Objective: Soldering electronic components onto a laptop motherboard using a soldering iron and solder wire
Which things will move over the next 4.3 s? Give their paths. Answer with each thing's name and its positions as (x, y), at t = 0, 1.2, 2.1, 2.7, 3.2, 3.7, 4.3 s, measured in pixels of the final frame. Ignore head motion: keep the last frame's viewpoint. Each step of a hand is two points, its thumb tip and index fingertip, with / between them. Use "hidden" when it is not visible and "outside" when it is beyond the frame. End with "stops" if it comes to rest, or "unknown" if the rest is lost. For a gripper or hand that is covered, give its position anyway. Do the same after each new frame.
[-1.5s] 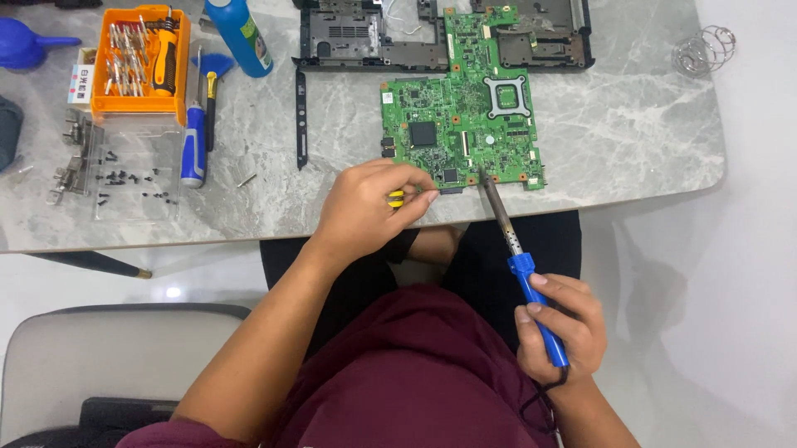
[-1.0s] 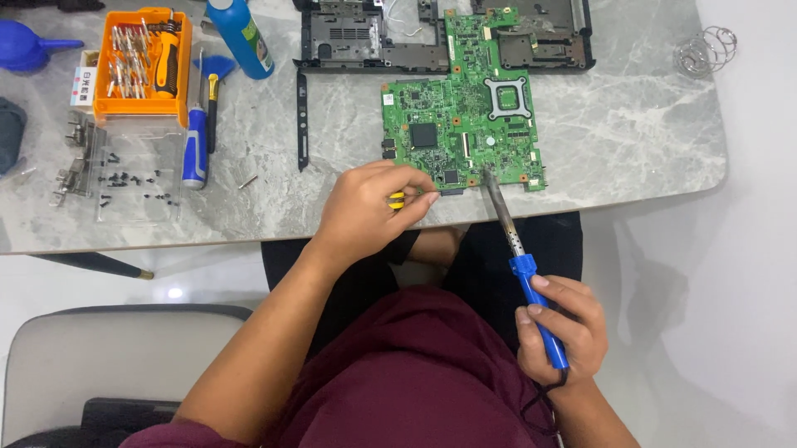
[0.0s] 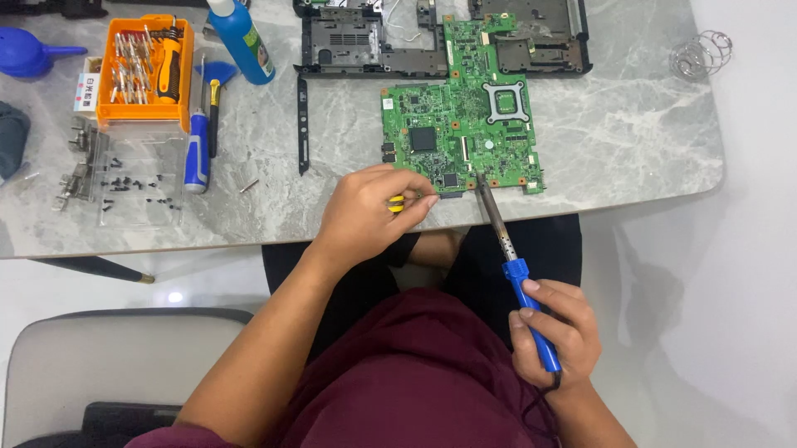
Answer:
yellow solder wire spool: (396, 204) (397, 204) (397, 204) (419, 181) (428, 174) hidden hidden
left hand: (433, 198)/(429, 195) (433, 197)/(429, 195) (433, 197)/(429, 197) (453, 173)/(449, 172) (464, 164)/(462, 164) stops
right hand: (518, 311)/(524, 316) (520, 308)/(528, 315) (521, 309)/(530, 314) (530, 312)/(542, 318) stops

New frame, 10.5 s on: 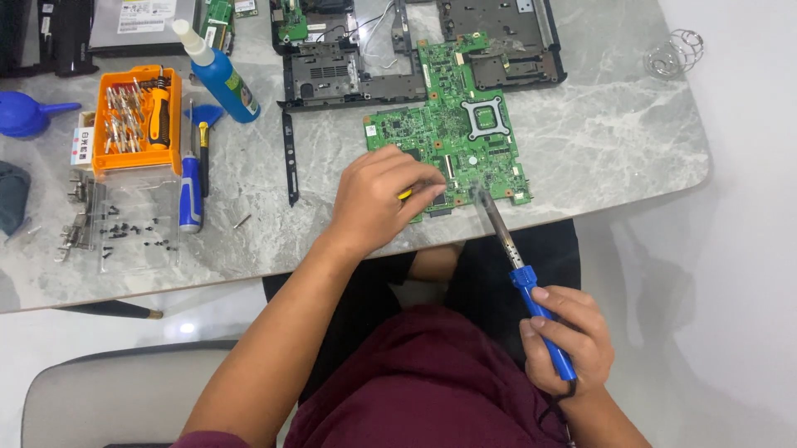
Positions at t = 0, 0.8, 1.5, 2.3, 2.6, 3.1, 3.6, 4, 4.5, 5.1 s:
blue-handled soldering iron: (522, 275) (494, 284) (506, 286) stops
yellow solder wire spool: (405, 194) (399, 192) (403, 198) (415, 199) (417, 201) (418, 200) (424, 195) (423, 194) (425, 190) (430, 185)
right hand: (529, 319)/(537, 327) (500, 331)/(513, 335) (508, 332)/(520, 337) stops

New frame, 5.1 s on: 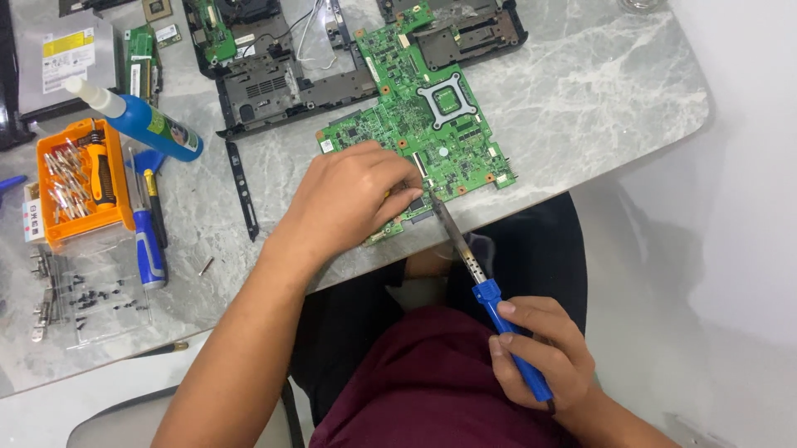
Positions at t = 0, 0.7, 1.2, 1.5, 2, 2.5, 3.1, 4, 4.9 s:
yellow solder wire spool: (385, 197) (390, 191) (391, 190) (391, 189) (374, 182) (374, 189) (385, 194) (390, 187) (391, 189)
left hand: (417, 192)/(408, 188) (422, 190)/(412, 188) (426, 192)/(413, 191) (426, 191)/(414, 187) (385, 188)/(393, 177) (394, 183)/(396, 181) (406, 186)/(409, 187) stops
right hand: (495, 340)/(505, 342) (495, 340)/(505, 341) (495, 339)/(503, 340) (496, 341)/(503, 341) (497, 340)/(503, 340) (503, 337)/(515, 335) (514, 336)/(525, 332) (506, 336)/(513, 330) (508, 338)/(514, 332)

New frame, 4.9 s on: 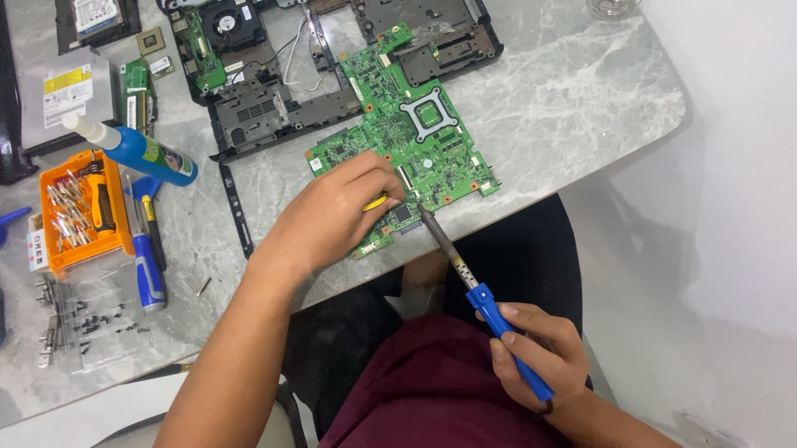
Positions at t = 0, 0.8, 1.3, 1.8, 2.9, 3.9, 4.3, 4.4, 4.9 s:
right hand: (498, 343)/(502, 336) (496, 344)/(503, 337) (497, 344)/(504, 337) (497, 345)/(506, 336) (498, 350)/(499, 336) (500, 352)/(501, 335) (502, 355)/(502, 338) (504, 357)/(503, 336) (502, 367)/(504, 330)

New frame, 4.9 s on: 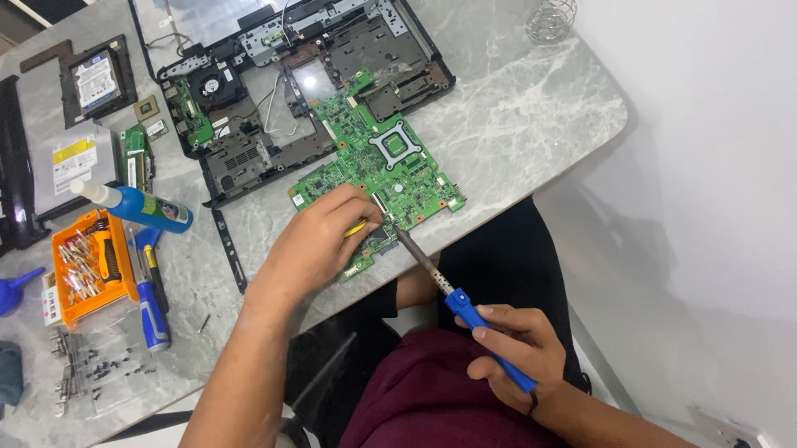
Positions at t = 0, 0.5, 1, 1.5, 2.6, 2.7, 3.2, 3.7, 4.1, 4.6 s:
yellow solder wire spool: (355, 228) (331, 217) (320, 211) stops
left hand: (376, 225)/(377, 223) (354, 211)/(354, 211) (345, 203)/(345, 204) stops
right hand: (473, 367)/(473, 332) (487, 358)/(484, 324) (492, 366)/(490, 332) (485, 361)/(486, 332) (479, 363)/(478, 333) (479, 364)/(478, 335) stops

